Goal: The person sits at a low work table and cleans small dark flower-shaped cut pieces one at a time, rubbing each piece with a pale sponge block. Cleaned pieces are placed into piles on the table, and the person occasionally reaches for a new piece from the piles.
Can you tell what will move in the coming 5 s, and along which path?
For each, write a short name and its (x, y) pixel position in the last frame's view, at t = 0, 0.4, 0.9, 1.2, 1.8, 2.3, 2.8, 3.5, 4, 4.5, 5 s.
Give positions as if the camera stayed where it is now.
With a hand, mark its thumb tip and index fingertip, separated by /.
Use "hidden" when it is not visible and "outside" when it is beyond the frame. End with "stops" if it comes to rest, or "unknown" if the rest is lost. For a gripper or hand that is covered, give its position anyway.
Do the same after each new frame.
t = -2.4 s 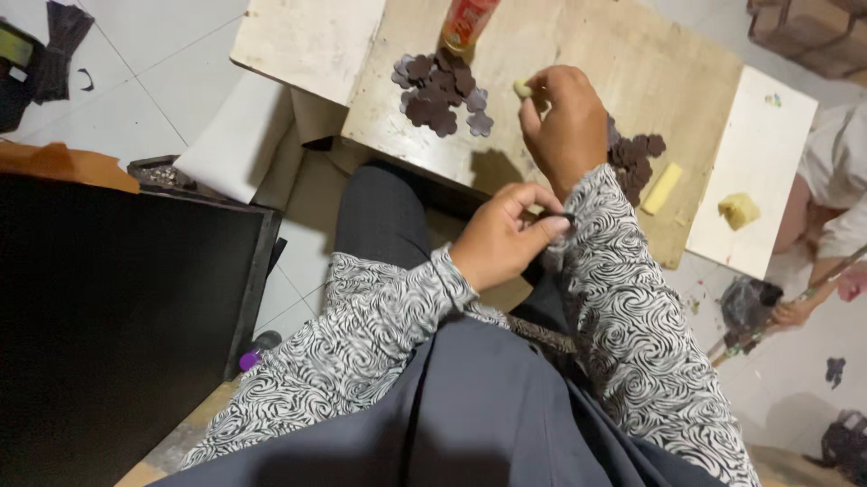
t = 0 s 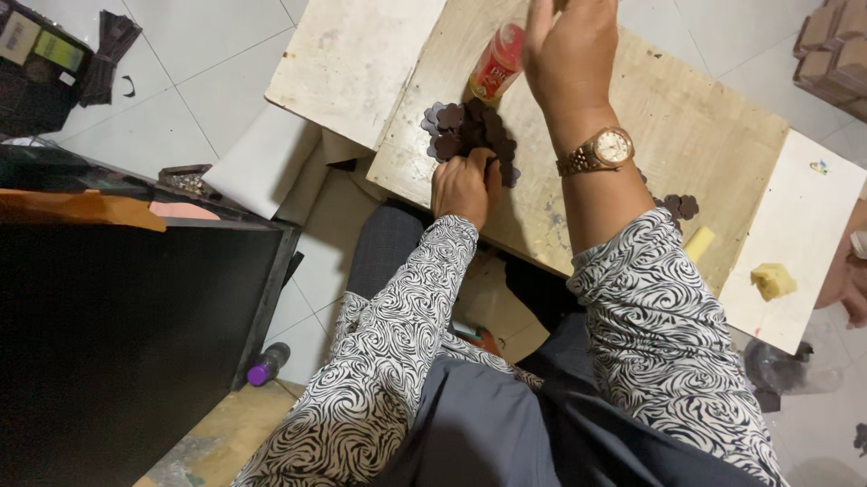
small pale yellow sponge piece: hidden (545, 6) (546, 7) (547, 7) hidden hidden hidden (661, 18) (616, 14) (574, 11) (535, 7)
plastic bottle with red label: (501, 58) (501, 58) (501, 58) (507, 54) (673, 71) (743, 127) (604, 97) (531, 38) (563, 38) (501, 41) (506, 43)
left hand: (503, 151)/(495, 143) (501, 157)/(495, 148) (503, 154)/(496, 145) (502, 158)/(496, 147) (501, 151)/(494, 142) (499, 151)/(492, 141) (502, 152)/(495, 143) (505, 156)/(498, 148) (505, 156)/(497, 146) (501, 169)/(497, 149) (502, 164)/(498, 151)

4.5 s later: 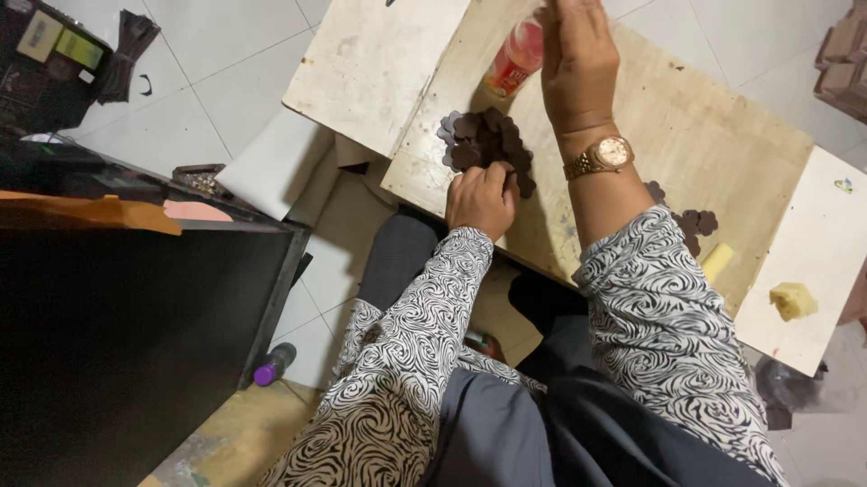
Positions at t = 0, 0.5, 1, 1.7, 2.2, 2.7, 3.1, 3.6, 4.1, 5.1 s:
small pale yellow sponge piece: (598, 25) (557, 20) (572, 112) (591, 230) (669, 272) (635, 283) (608, 280) hidden hidden hidden
plastic bottle with red label: (520, 53) (525, 54) (515, 63) (532, 91) stops
dark brown flower-shaped piece: hidden hidden hidden hidden (585, 253) (577, 264) (563, 268) (569, 244) (577, 254) (586, 252)
left hand: (516, 180)/(513, 160) (517, 175)/(513, 162) (518, 170)/(511, 163) (516, 169)/(510, 156) (579, 258)/(598, 234) (568, 272)/(590, 251) (556, 276)/(580, 254) (549, 257)/(577, 246) (562, 258)/(591, 242) (567, 258)/(594, 244)
right hand: (550, 7)/outside (553, 15)/outside (538, 41)/(531, 25) (613, 213)/(605, 187) (658, 289)/(681, 268) (638, 304)/(643, 277) (619, 300)/(614, 275) (584, 308)/(585, 302) (600, 298)/(605, 290) (608, 311)/(612, 304)

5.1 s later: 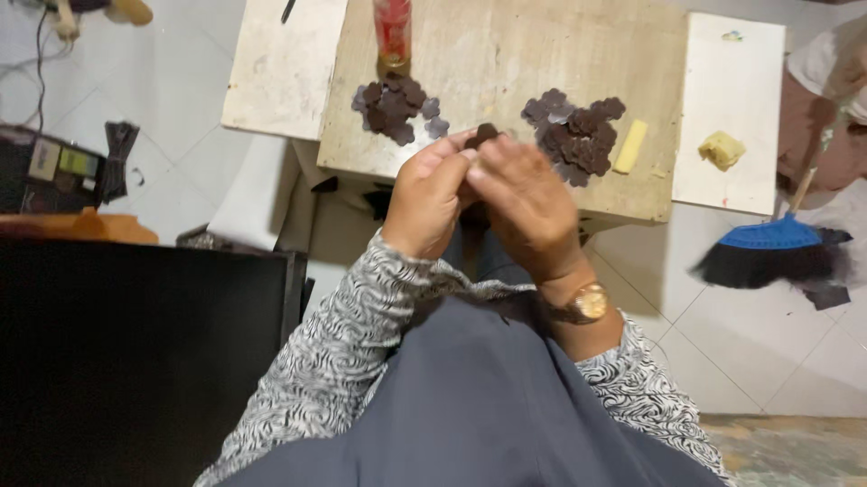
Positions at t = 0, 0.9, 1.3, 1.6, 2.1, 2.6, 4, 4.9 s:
small pale yellow sponge piece: hidden (522, 146) (506, 150) (479, 159) (500, 158) (508, 155) (508, 145) (479, 153)
dark brown flower-shaped piece: (482, 138) (489, 158) (484, 165) (471, 156) (468, 154) (471, 152) (484, 167) (466, 155)
left hand: (467, 146)/(488, 129) (481, 166)/(498, 146) (477, 170)/(493, 148) (472, 164)/(497, 151) (445, 156)/(467, 148) (448, 156)/(474, 149) (471, 166)/(490, 130) (459, 155)/(478, 130)
right hand: (507, 173)/(496, 157) (528, 158)/(532, 130) (509, 156)/(505, 134) (500, 171)/(496, 151) (495, 171)/(492, 155) (505, 170)/(504, 148) (515, 165)/(518, 137) (491, 175)/(488, 160)

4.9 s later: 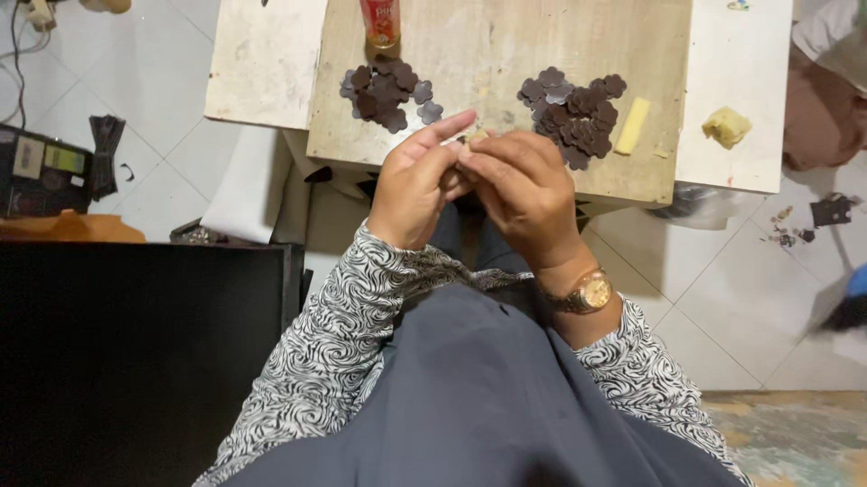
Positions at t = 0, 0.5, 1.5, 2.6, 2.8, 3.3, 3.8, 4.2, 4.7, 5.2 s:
small pale yellow sponge piece: (475, 141) (494, 143) (500, 179) (521, 202) (521, 202) (515, 200) (519, 201) (481, 153) (435, 170) (443, 169)
dark brown flower-shaped piece: hidden hidden hidden (524, 89) (521, 90) (492, 112) (482, 131) (452, 164) (444, 156) (436, 148)
left hand: (455, 143)/(474, 115) (437, 142)/(440, 107) (441, 148)/(431, 126) (536, 92)/(516, 67) (531, 96)/(518, 75) (492, 93)/(486, 93) (487, 131)/(480, 119) (463, 169)/(479, 148) (447, 176)/(466, 141) (417, 150)/(448, 131)
right hand: (489, 163)/(484, 148) (486, 162)/(483, 145) (504, 183)/(499, 167) (523, 189)/(520, 182) (522, 188)/(519, 181) (516, 188)/(512, 181) (521, 189)/(518, 181) (504, 177)/(500, 144) (467, 187)/(459, 166) (463, 181)/(452, 169)

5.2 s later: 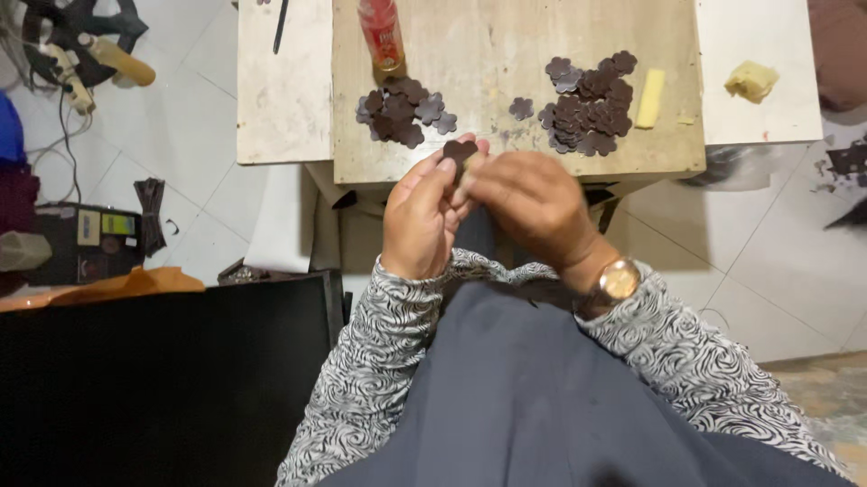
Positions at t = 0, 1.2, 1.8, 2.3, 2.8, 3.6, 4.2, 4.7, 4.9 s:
small pale yellow sponge piece: (470, 173) (508, 145) (506, 171) (501, 171) (484, 166) (484, 177) (509, 161) (489, 184) (489, 187)
dark brown flower-shaped piece: (459, 154) (476, 176) (478, 173) (476, 178) (474, 183) (466, 173) (483, 173) (474, 167) (477, 167)
left hand: (441, 159)/(468, 136) (457, 182)/(479, 166) (476, 177)/(477, 168) (482, 185)/(488, 156) (477, 193)/(484, 172) (447, 173)/(471, 159) (464, 178)/(479, 161) (469, 182)/(469, 141) (473, 180)/(483, 155)
right hand: (491, 181)/(479, 172) (507, 159)/(503, 146) (526, 175)/(517, 152) (511, 170)/(503, 156) (495, 175)/(485, 160) (494, 182)/(487, 165) (518, 179)/(518, 154) (500, 197)/(491, 174) (500, 201)/(490, 177)

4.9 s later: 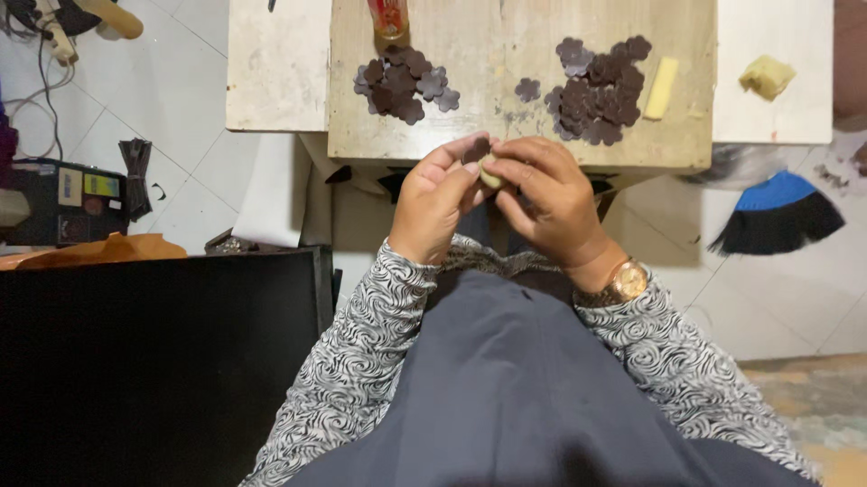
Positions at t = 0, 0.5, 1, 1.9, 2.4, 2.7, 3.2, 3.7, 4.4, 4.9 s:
small pale yellow sponge piece: (489, 172) (514, 145) (509, 156) (524, 146) (517, 151) (517, 163) (547, 156) (509, 159) (543, 137) (507, 148)
dark brown flower-shaped piece: (477, 150) (504, 152) (506, 147) (511, 138) (518, 148) (522, 154) (530, 164) (520, 163) (508, 161) (497, 139)
left hand: (472, 164)/(484, 137) (498, 158)/(513, 125) (512, 162)/(525, 122) (500, 152)/(505, 111) (508, 158)/(527, 142) (509, 166)/(522, 149) (521, 176)/(515, 135) (513, 169)/(534, 154) (495, 172)/(512, 149) (485, 151)/(507, 139)
right hand: (499, 187)/(490, 162) (531, 160)/(528, 135) (534, 165)/(529, 152) (533, 173)/(527, 163) (537, 162)/(530, 146) (544, 169)/(538, 148) (553, 165)/(550, 152) (538, 167)/(531, 145) (546, 149)/(540, 129) (521, 168)/(517, 154)

